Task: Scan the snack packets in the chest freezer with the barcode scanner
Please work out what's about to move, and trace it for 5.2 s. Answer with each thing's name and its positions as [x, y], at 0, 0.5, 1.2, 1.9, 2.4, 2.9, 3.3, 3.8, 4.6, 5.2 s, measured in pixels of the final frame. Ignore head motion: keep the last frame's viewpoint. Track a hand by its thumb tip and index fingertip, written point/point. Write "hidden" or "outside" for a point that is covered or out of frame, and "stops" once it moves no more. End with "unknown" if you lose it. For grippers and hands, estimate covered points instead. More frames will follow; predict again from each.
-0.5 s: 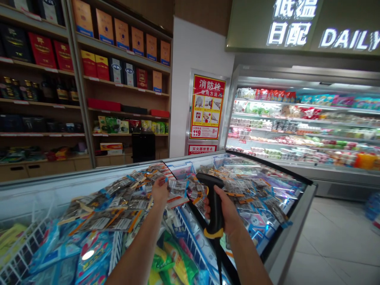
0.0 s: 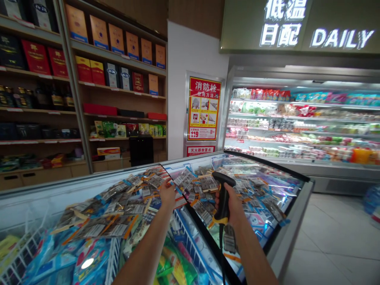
black and yellow barcode scanner: [223, 198] [214, 192] [208, 199] [203, 208] [201, 208] [213, 202] [218, 198] [218, 199] [208, 205] [207, 207]
dark snack packet with barcode label: hidden hidden hidden [169, 190] [168, 182] [184, 179] [195, 177] hidden hidden hidden
orange-edged snack packet: hidden hidden hidden hidden hidden hidden hidden hidden [154, 188] [165, 178]
left hand: [176, 184]/[172, 177] [186, 187]/[185, 182] [164, 192]/[163, 188] [170, 197]/[166, 185] [168, 191]/[166, 178] unknown
right hand: [224, 182]/[219, 187] [213, 177]/[212, 185] [208, 185]/[206, 192] [200, 190]/[197, 201] [201, 191]/[196, 200] [212, 185]/[209, 193] [220, 183]/[217, 191] [218, 184]/[216, 190] [207, 188]/[204, 197] [207, 188]/[200, 197]

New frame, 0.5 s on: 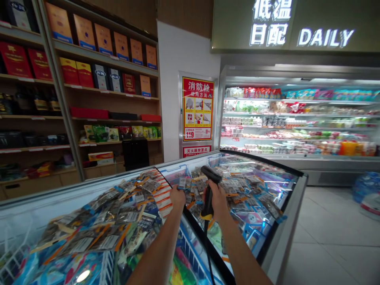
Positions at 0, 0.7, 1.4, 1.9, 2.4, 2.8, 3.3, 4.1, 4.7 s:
black and yellow barcode scanner: [209, 194] [204, 201] [198, 211] [197, 211] [208, 204] [214, 200] [213, 200] [203, 208] [202, 210]
dark snack packet with barcode label: hidden hidden [164, 194] [162, 186] [178, 182] [190, 179] hidden hidden hidden
orange-edged snack packet: hidden hidden hidden hidden hidden hidden hidden [147, 193] [158, 182]
left hand: [181, 189]/[181, 185] [158, 196]/[158, 192] [165, 201]/[160, 189] [162, 195]/[160, 181] unknown
right hand: [208, 178]/[207, 186] [203, 187]/[201, 194] [195, 192]/[192, 204] [195, 193]/[191, 204] [207, 186]/[205, 195] [215, 184]/[212, 193] [213, 184]/[211, 191] [202, 190]/[199, 199] [202, 190]/[195, 199]

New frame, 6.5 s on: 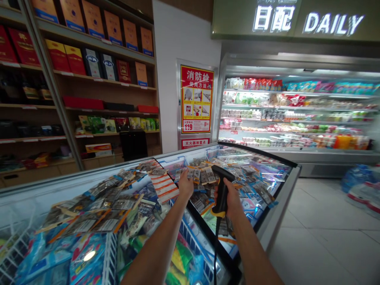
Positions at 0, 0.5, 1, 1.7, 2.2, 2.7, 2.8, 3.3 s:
black and yellow barcode scanner: [221, 192] [218, 193] [215, 193] [199, 205] [203, 205] [218, 195] [218, 196] [215, 197]
clear snack packet with barcode label: hidden hidden [143, 197] [162, 181] [161, 182] [174, 181] [174, 181] [174, 188]
left hand: [190, 178]/[191, 169] [143, 190]/[144, 184] [145, 194]/[147, 196] [155, 174]/[153, 176] [151, 175]/[148, 178] [175, 178]/[171, 172] unknown
right hand: [223, 179]/[219, 185] [219, 178]/[217, 187] [216, 181]/[212, 186] [199, 187]/[193, 196] [202, 186]/[197, 196] [218, 180]/[215, 187] [217, 180]/[214, 187] [214, 183]/[210, 188]

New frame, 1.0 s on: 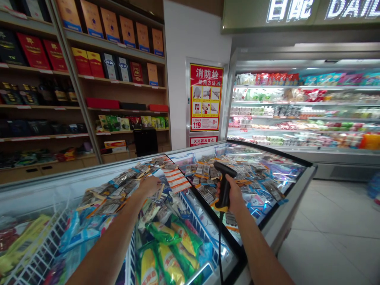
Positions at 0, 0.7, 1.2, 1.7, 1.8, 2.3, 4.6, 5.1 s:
black and yellow barcode scanner: [224, 186] [210, 196] [213, 196] [227, 188] [227, 188] [224, 190] [214, 196] [214, 196]
clear snack packet with barcode label: [158, 187] [175, 173] [174, 174] [185, 174] [185, 175] [186, 180] stops
left hand: [159, 185]/[161, 187] [168, 167]/[166, 169] [164, 168]/[162, 171] [185, 172]/[182, 167] unknown
right hand: [225, 174]/[221, 180] [209, 180]/[204, 188] [212, 179]/[207, 187] [227, 174]/[224, 181] [227, 175]/[223, 180] [224, 177]/[219, 181] [213, 181]/[208, 193] [213, 181]/[210, 193]

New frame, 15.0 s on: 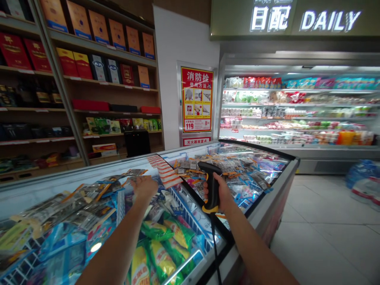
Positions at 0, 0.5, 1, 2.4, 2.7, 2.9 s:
black and yellow barcode scanner: [212, 188] [201, 182] [202, 188] [224, 183] stops
orange-edged snack packet: hidden [150, 181] [150, 175] hidden hidden [196, 162]
left hand: [155, 182]/[151, 179] [150, 181]/[138, 181] [146, 172]/[143, 168] unknown
right hand: [213, 173]/[207, 177] [201, 168]/[195, 175] [202, 172]/[196, 179] [228, 171]/[222, 176] stops

